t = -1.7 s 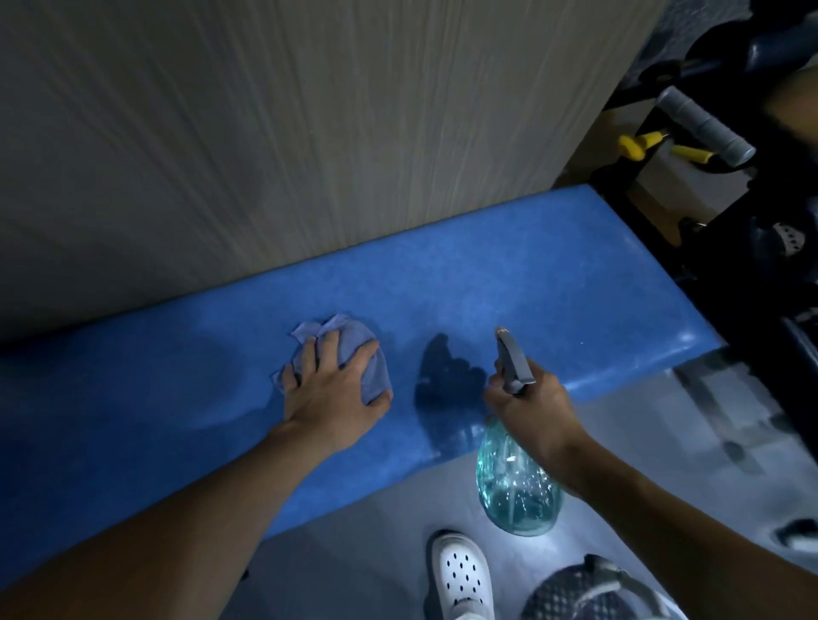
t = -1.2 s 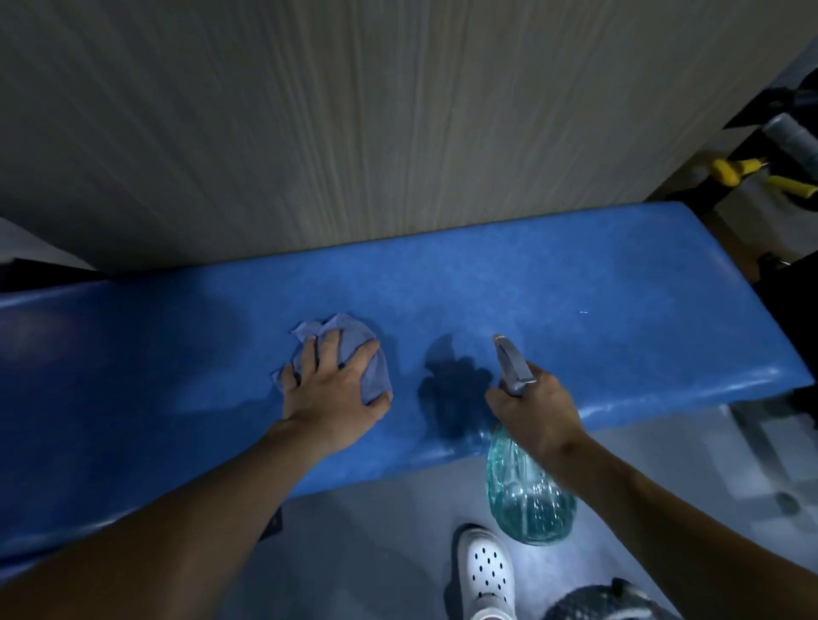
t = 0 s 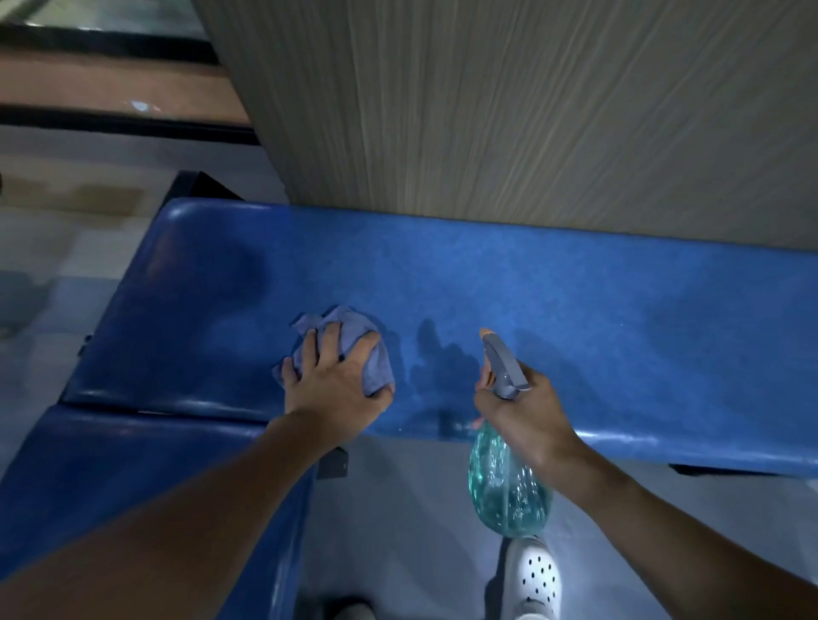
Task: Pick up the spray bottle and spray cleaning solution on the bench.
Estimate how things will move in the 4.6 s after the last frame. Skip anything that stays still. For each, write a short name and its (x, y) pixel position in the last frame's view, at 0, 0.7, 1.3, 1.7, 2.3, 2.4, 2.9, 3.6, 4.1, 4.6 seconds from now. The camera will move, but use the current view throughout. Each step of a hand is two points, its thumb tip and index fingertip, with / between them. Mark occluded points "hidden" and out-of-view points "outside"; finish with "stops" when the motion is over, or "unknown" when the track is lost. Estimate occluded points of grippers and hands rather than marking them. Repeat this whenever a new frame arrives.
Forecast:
blue-purple cleaning cloth: (341, 350) (279, 374) (221, 419) (198, 447) (135, 574) (120, 610) outside outside outside outside
translucent green spray bottle: (507, 454) (421, 455) (371, 430) (352, 420) (313, 496) (308, 527) outside outside outside outside
left hand: (389, 386)/(373, 330) (329, 400)/(308, 347) (281, 427)/(233, 388) (261, 444)/(204, 413) (215, 555)/(141, 529) (203, 584)/(126, 559) outside outside outside outside
right hand: (484, 399)/(480, 379) (398, 403)/(398, 393) (328, 393)/(316, 368) (310, 382)/(306, 371) (259, 461)/(253, 451) (252, 498)/(241, 486) outside/(233, 619) outside outside outside

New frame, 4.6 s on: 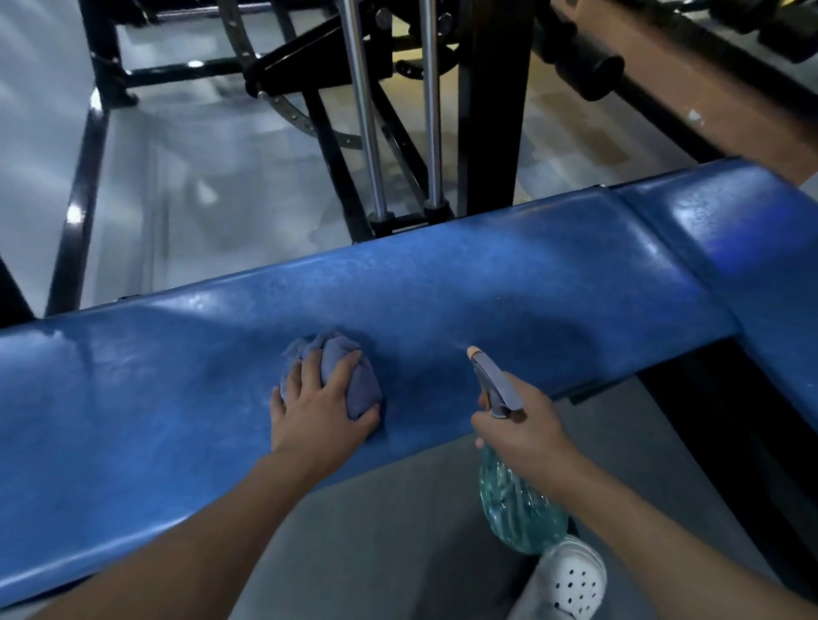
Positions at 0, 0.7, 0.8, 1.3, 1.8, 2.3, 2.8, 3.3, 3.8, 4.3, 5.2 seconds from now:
blue-purple cleaning cloth: (332, 375) (220, 420) (203, 426) (108, 463) (9, 502) outside outside outside (104, 408) outside hidden
translucent green spray bottle: (518, 473) (416, 502) (402, 501) (315, 512) (225, 528) (119, 537) outside outside (295, 452) outside hidden
left hand: (377, 405)/(355, 349) (275, 445)/(246, 392) (259, 449)/(229, 396) (172, 478)/(137, 427) (79, 515)/(48, 464) outside outside outside (157, 446)/(138, 371) outside unknown
right hand: (480, 421)/(494, 416) (381, 449)/(385, 435) (363, 452)/(362, 427) (273, 474)/(286, 453) (173, 489)/(197, 469) (59, 512)/(85, 488) outside outside (237, 401)/(254, 381) outside unknown

